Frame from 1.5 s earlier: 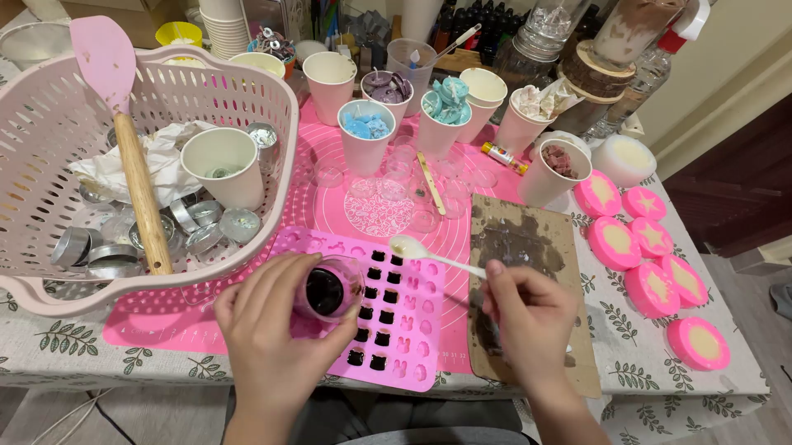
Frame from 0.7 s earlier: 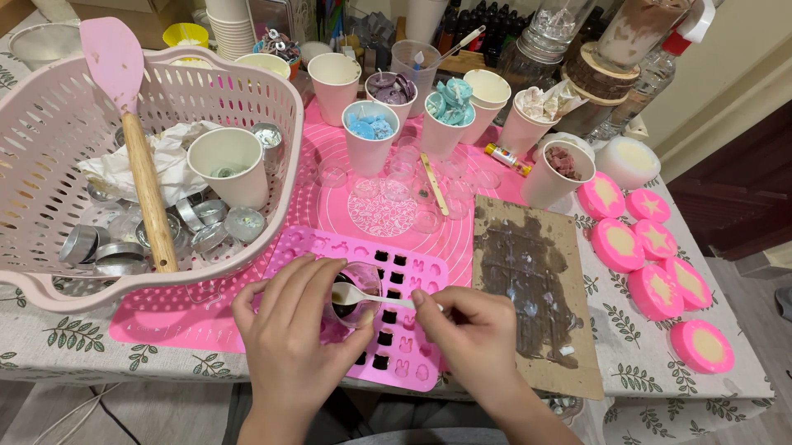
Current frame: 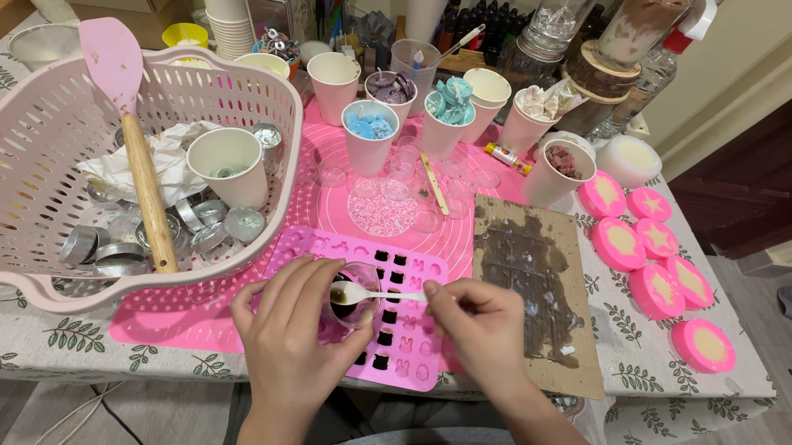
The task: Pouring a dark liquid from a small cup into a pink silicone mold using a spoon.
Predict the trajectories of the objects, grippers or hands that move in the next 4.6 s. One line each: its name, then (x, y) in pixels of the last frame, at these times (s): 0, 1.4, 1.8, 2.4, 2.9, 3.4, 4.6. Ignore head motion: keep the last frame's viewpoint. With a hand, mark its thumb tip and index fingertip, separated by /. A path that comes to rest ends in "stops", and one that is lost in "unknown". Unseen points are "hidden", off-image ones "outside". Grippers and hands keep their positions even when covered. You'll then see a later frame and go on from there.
small clear plastic cup of dark liquid: (353, 295) (322, 291) (328, 292) (365, 307) (370, 311) (353, 302) (309, 318)
white plastic spoon: (384, 295) (438, 271) (448, 260) (393, 311) (397, 306) (410, 296) (453, 351)
left hand: (368, 314)/(336, 264) (351, 315)/(301, 264) (354, 321)/(305, 265) (380, 325)/(346, 274) (383, 326)/(353, 277) (375, 323)/(336, 273) (334, 332)/(281, 291)
right hand: (431, 290)/(426, 306) (462, 280)/(470, 289) (498, 262)/(489, 282) (419, 322)/(433, 330) (431, 294)/(430, 317) (464, 282)/(465, 308) (502, 337)/(504, 362)

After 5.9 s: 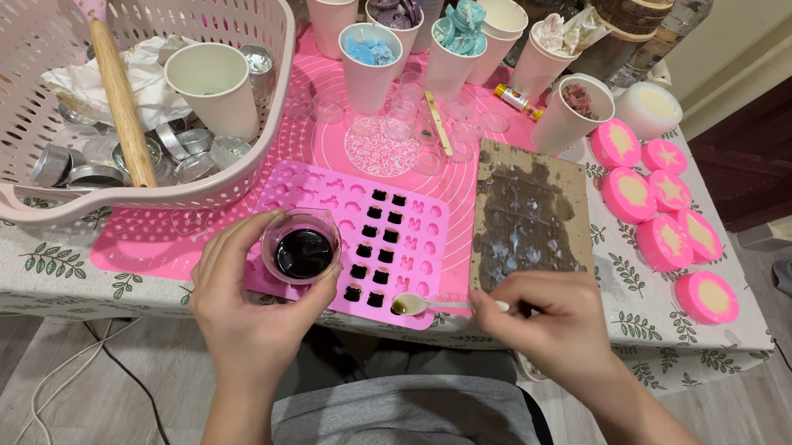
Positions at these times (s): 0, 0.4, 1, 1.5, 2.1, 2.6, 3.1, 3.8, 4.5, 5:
small clear plastic cup of dark liquid: (302, 247) (303, 247) (326, 255) (351, 262) (340, 256) (314, 251) (307, 251) (310, 251) (344, 258) (363, 263)
white plastic spoon: (445, 304) (440, 315) (458, 265) (390, 258) (400, 253) (445, 286) (452, 303) (454, 301) (430, 250) (397, 259)
left hand: (330, 264)/(272, 217) (329, 266)/(273, 216) (349, 279)/(301, 226) (368, 278)/(332, 227) (363, 278)/(321, 222) (344, 274)/(288, 222) (333, 271)/(280, 221) (336, 271)/(282, 223) (368, 283)/(325, 224) (382, 283)/(346, 229)
right hand: (477, 300)/(494, 315) (462, 317)/(484, 325) (532, 251)/(530, 271) (414, 250)/(425, 268) (459, 232)/(459, 258) (505, 268)/(506, 290) (500, 288)/(500, 307) (495, 285)/(499, 307) (499, 232)/(498, 254) (419, 249)/(430, 265)

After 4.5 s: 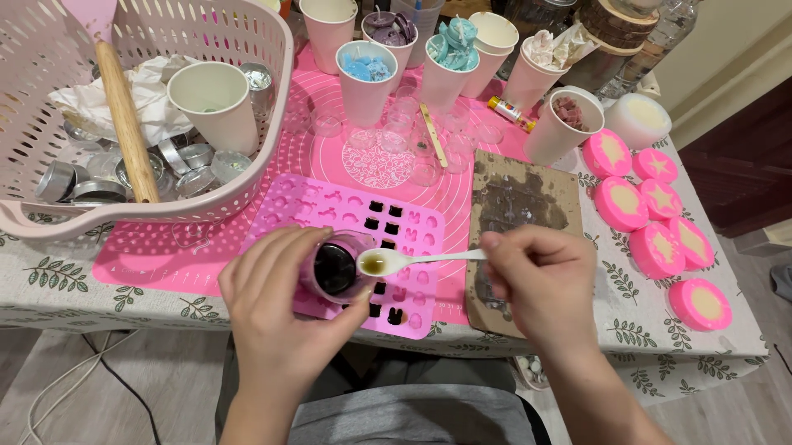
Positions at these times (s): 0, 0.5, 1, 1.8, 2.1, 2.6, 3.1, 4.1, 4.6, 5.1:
small clear plastic cup of dark liquid: (340, 267) (359, 271) (352, 268) (315, 261) (315, 262) (316, 261) (316, 260) (340, 272) (346, 269) (337, 268)
white plastic spoon: (424, 258) (392, 267) (390, 264) (457, 280) (452, 287) (450, 290) (442, 306) (370, 269) (369, 271) (388, 267)
left hand: (363, 291)/(321, 234) (377, 290)/(341, 239) (371, 289)/(332, 234) (346, 285)/(289, 231) (344, 286)/(289, 233) (343, 286)/(290, 233) (343, 284)/(290, 231) (361, 286)/(318, 237) (359, 288)/(326, 237) (360, 289)/(316, 235)
right hand: (490, 239)/(490, 261) (413, 257)/(424, 273) (450, 239)/(450, 266) (511, 262)/(510, 283) (499, 270)/(500, 295) (486, 281)/(498, 302) (465, 315)/(485, 322) (402, 277)/(412, 280) (407, 259)/(404, 283) (451, 248)/(447, 277)

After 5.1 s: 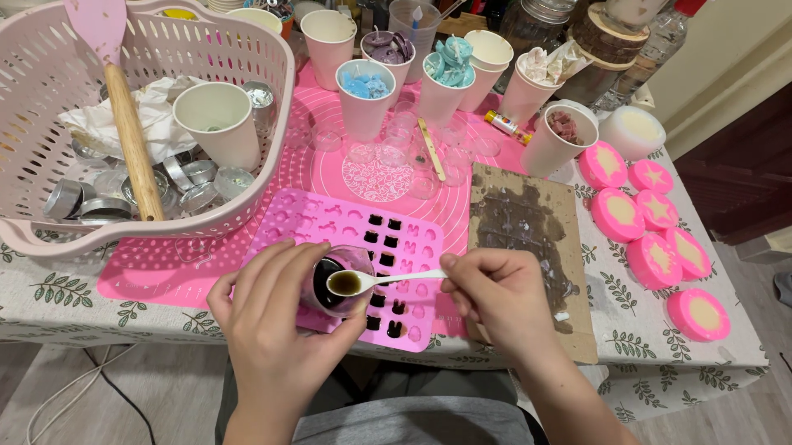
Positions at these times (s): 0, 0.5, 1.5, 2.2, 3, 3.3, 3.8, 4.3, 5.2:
small clear plastic cup of dark liquid: (339, 281) (315, 275) (311, 277) (317, 277) (364, 286) (363, 286) (319, 279) (312, 279) (311, 281)
white plastic spoon: (389, 278) (438, 281) (449, 303) (460, 285) (388, 286) (392, 281) (438, 292) (449, 307) (451, 282)
left hand: (361, 301)/(318, 248) (343, 296)/(291, 248) (339, 298)/(289, 251) (345, 299)/(294, 249) (382, 302)/(345, 252) (378, 302)/(344, 253) (348, 301)/(300, 250) (339, 298)/(290, 251) (336, 302)/(287, 253)
right hand: (449, 259)/(446, 288) (499, 266)/(497, 292) (493, 301)/(493, 320) (518, 275)/(512, 293) (417, 289)/(431, 299) (445, 269)/(443, 293) (501, 279)/(496, 302) (497, 303)/(493, 320) (497, 282)/(493, 304)

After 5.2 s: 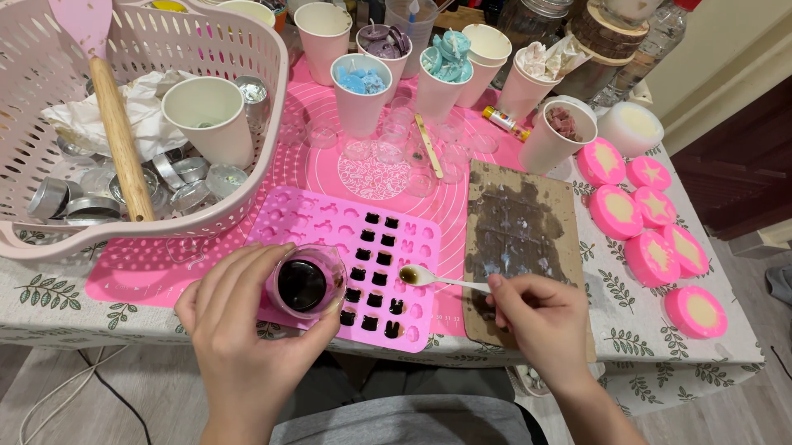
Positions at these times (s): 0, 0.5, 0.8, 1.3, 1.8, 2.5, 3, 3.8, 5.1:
small clear plastic cup of dark liquid: (307, 282) (308, 280) (312, 279) (353, 282) (363, 285) (335, 274) (311, 271) (317, 274) (362, 286)
white plastic spoon: (449, 281) (442, 299) (450, 285) (396, 276) (384, 283) (413, 271) (443, 275) (445, 290) (385, 284)
left hand: (333, 303)/(282, 254) (334, 305)/(286, 252) (340, 300)/(289, 249) (370, 301)/(335, 246) (375, 302)/(344, 252) (361, 296)/(318, 243) (340, 294)/(284, 243) (343, 293)/(290, 246) (375, 306)/(348, 252)
right hand: (496, 281)/(492, 302) (477, 315)/(484, 321) (496, 298)/(500, 308) (451, 288)/(456, 297) (418, 281)/(422, 295) (477, 256)/(472, 279) (497, 265)/(493, 288) (482, 302)/(488, 309) (416, 283)/(421, 298)

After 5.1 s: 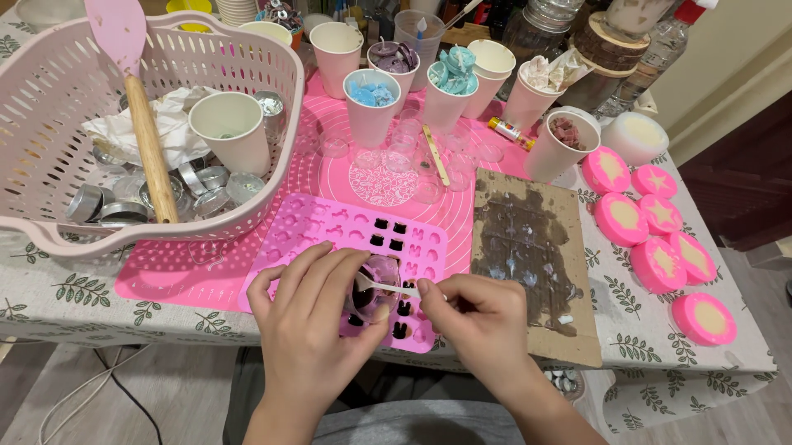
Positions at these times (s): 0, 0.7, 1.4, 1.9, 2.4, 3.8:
small clear plastic cup of dark liquid: (371, 288) (348, 277) (319, 267) (309, 266) (310, 268) (344, 270)
white plastic spoon: (394, 288) (403, 272) (444, 270) (454, 286) (457, 284) (466, 264)
left hand: (384, 308)/(359, 255) (374, 297)/(331, 246) (345, 287)/(300, 236) (331, 286)/(284, 236) (332, 289)/(288, 237) (365, 296)/(326, 240)
right hand: (423, 287)/(428, 301) (458, 256)/(455, 279) (502, 256)/(494, 274) (500, 278)/(498, 303) (505, 276)/(501, 301) (521, 271)/(513, 289)

